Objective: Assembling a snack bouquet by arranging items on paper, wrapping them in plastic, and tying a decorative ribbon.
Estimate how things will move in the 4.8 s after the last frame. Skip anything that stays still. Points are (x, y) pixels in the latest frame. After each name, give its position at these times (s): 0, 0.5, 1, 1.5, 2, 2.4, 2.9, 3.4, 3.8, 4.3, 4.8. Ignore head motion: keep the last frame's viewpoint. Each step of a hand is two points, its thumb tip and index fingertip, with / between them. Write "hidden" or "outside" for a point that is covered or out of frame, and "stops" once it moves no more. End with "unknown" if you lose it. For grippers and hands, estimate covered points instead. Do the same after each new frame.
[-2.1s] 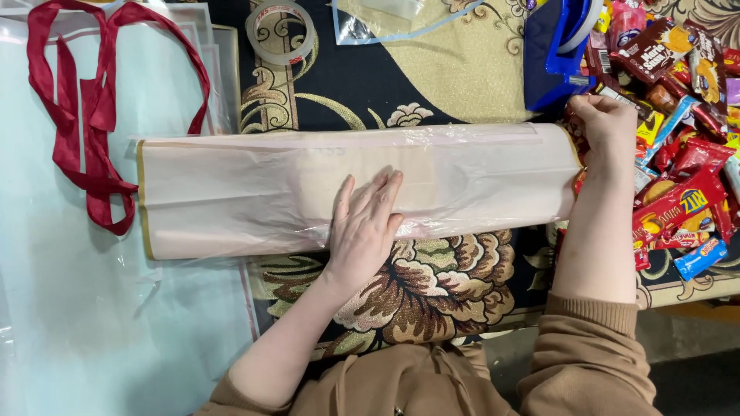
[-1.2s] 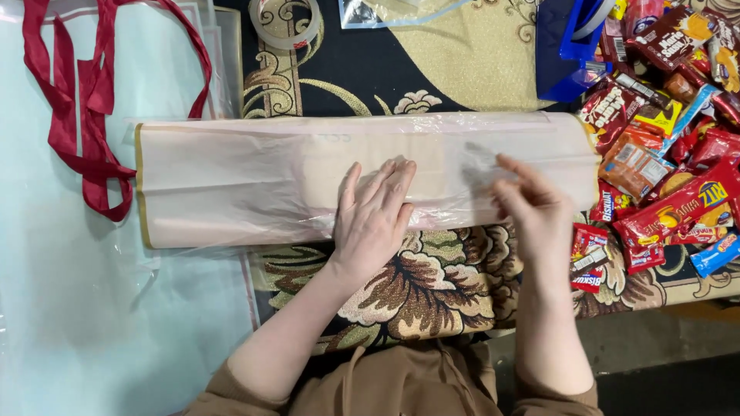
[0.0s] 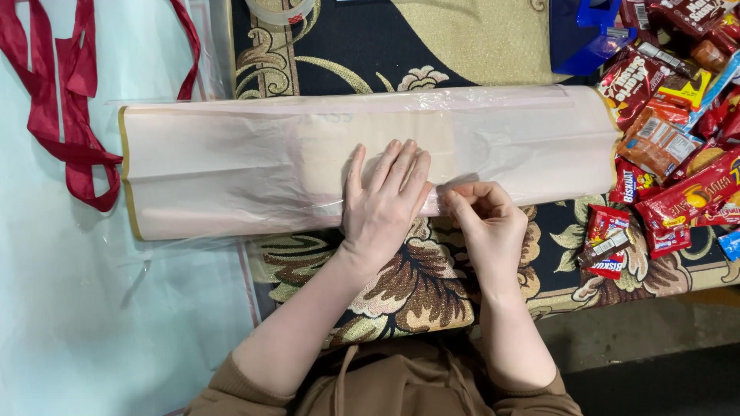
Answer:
left hand: (430, 183)/(429, 154) (431, 183)/(427, 158) (432, 183)/(427, 158) (432, 180)/(430, 161) (431, 182)/(434, 169) (438, 186)/(443, 177) (439, 186)/(442, 178) (437, 185)/(441, 178) (436, 186)/(440, 177) (433, 186)/(440, 172) (408, 198)/(411, 181)
right hand: (449, 194)/(456, 193) (453, 192)/(451, 187) (455, 196)/(452, 188) (465, 196)/(465, 187) (456, 195)/(451, 181) (456, 195)/(452, 178) (465, 193)/(459, 183) (467, 196)/(458, 190) (459, 203)/(450, 198) (446, 201)/(448, 179) (422, 206)/(428, 170)

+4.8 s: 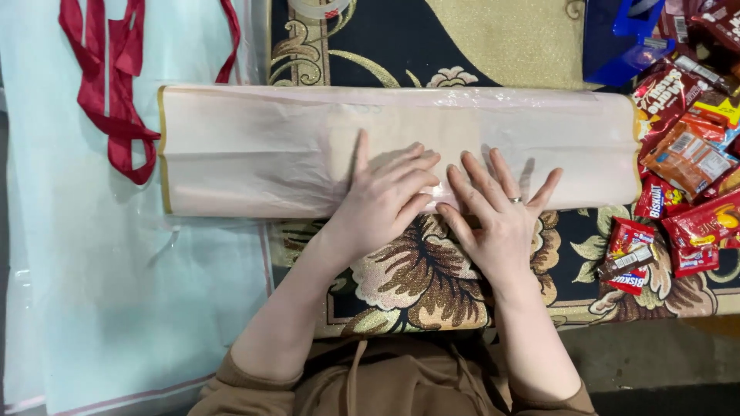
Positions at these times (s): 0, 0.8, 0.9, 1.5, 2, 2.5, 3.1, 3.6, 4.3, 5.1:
left hand: (427, 193)/(432, 176) (282, 149)/(291, 142) (321, 167)/(327, 162) (368, 199)/(370, 188) (366, 195)/(368, 185) stops
right hand: (440, 202)/(449, 167) (441, 201)/(449, 170) (441, 200)/(450, 169) (671, 29)/(665, 35) (667, 22)/(669, 34) (653, 59)/(651, 63) (624, 82)/(626, 76) (545, 125)/(543, 113) (433, 206)/(420, 191) (439, 211)/(417, 184)

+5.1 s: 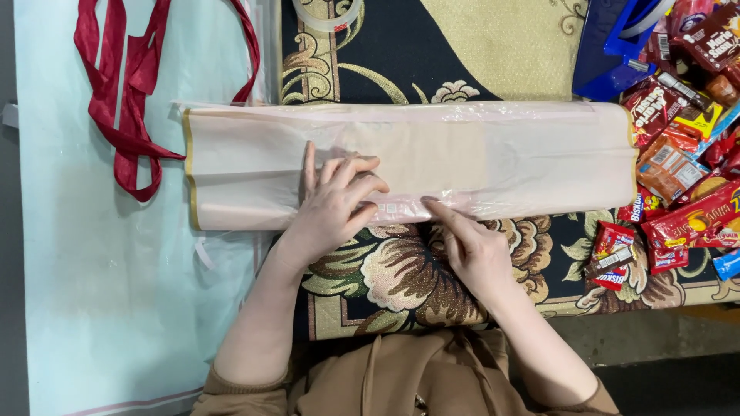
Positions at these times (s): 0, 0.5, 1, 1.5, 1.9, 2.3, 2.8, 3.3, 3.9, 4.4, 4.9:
left hand: (380, 207)/(384, 194) (380, 208)/(384, 195) (362, 205)/(378, 183) (348, 202)/(357, 185) (346, 200)/(354, 185) (346, 199)/(353, 185) (347, 200)/(353, 185) (349, 201)/(354, 186) (349, 202)/(354, 188) (347, 194)/(354, 183) (344, 195)/(357, 178)
right hand: (447, 223)/(428, 198) (454, 217)/(433, 189) (635, 107)/(625, 92) (653, 57)/(644, 60) (643, 55)/(645, 57) (658, 65)/(657, 68) (631, 88)/(633, 93) (624, 90)/(632, 100) (618, 110)/(619, 111) (449, 174)/(458, 172) (356, 215)/(356, 205)

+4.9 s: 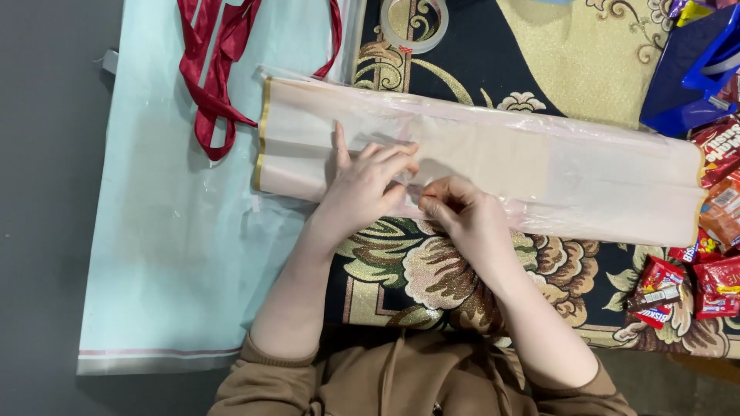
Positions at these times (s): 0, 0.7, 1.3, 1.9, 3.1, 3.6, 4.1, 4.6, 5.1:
snack bouquet wrapped in pink paper and clear plastic: (472, 165) (471, 166) (472, 166) (474, 165) (490, 121) (577, 124) (539, 178) (546, 173) (546, 173)
left hand: (403, 185)/(418, 171) (403, 187)/(418, 173) (405, 182)/(417, 173) (405, 182)/(416, 174) (454, 239)/(466, 244) (446, 172)/(460, 154) (477, 140)/(495, 139) (470, 164)/(499, 158) (451, 105)/(465, 96)
right hand: (415, 205)/(416, 196) (413, 195)/(423, 193) (415, 191)/(426, 189) (439, 196)/(434, 205) (525, 148)/(527, 116) (647, 116)/(622, 125) (537, 186)/(546, 162) (359, 258)/(347, 255) (570, 111)/(555, 103)

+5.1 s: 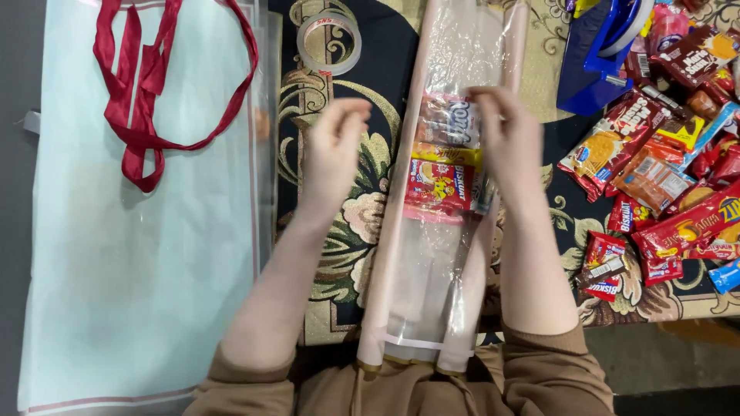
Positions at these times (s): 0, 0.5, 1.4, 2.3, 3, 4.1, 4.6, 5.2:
snack bouquet wrapped in pink paper and clear plastic: (449, 168) (478, 167) (477, 164) (456, 172) stops
red satin ribbon: (228, 116) (228, 116) (228, 116) (351, 134) (576, 160) (611, 105) (585, 229) (303, 202)
red satin ribbon: (123, 116) (123, 116) (123, 116) (123, 116) (183, 179) (185, 174) (178, 102) (178, 102)
left hand: (356, 118)/(369, 108) (413, 121)/(419, 114) (411, 119)/(417, 110) (467, 144)/(467, 141) (441, 173)/(437, 188) (253, 123)/(241, 93) (531, 245)/(538, 226) (273, 99)/(262, 96)
right hand: (474, 107)/(463, 102) (550, 116)/(517, 112) (548, 119)/(514, 122) (465, 144)/(497, 109) (722, 133)/(699, 184) (737, 143)/(714, 169) (633, 236)/(588, 206) (489, 173)/(504, 174)

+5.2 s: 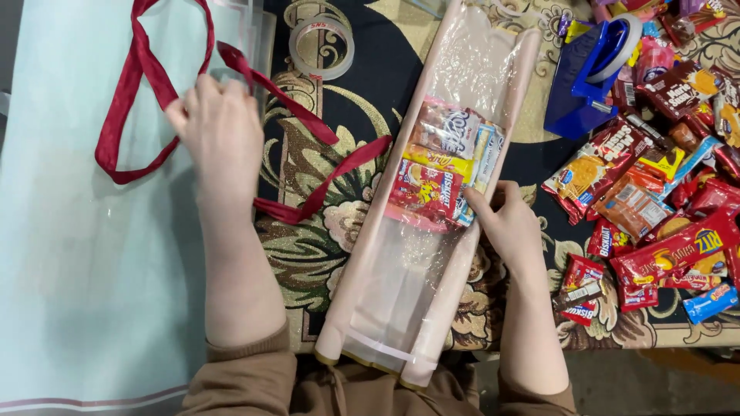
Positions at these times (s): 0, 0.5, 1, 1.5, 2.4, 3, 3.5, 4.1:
snack bouquet wrapped in pink paper and clear plastic: (439, 183) (520, 176) (448, 178) (419, 177) (408, 173) (408, 173) (434, 166) (438, 171)
red satin ribbon: (272, 208) (398, 130) (357, 209) (343, 168) (343, 161) (457, 228) (481, 261) (299, 201)
left hand: (253, 98)/(241, 94) (437, 202)/(445, 200) (371, 161)/(368, 152) (316, 98)/(321, 103) (267, 86)/(272, 93) (292, 170)/(290, 175) (385, 169)/(382, 161) (364, 205)/(368, 201)
right hand: (471, 191)/(487, 193) (540, 186)/(530, 175) (494, 187)/(474, 174) (483, 186)/(462, 171) (489, 245)/(507, 249) (507, 286)/(515, 291) (472, 187)/(474, 186) (483, 239)/(485, 237)

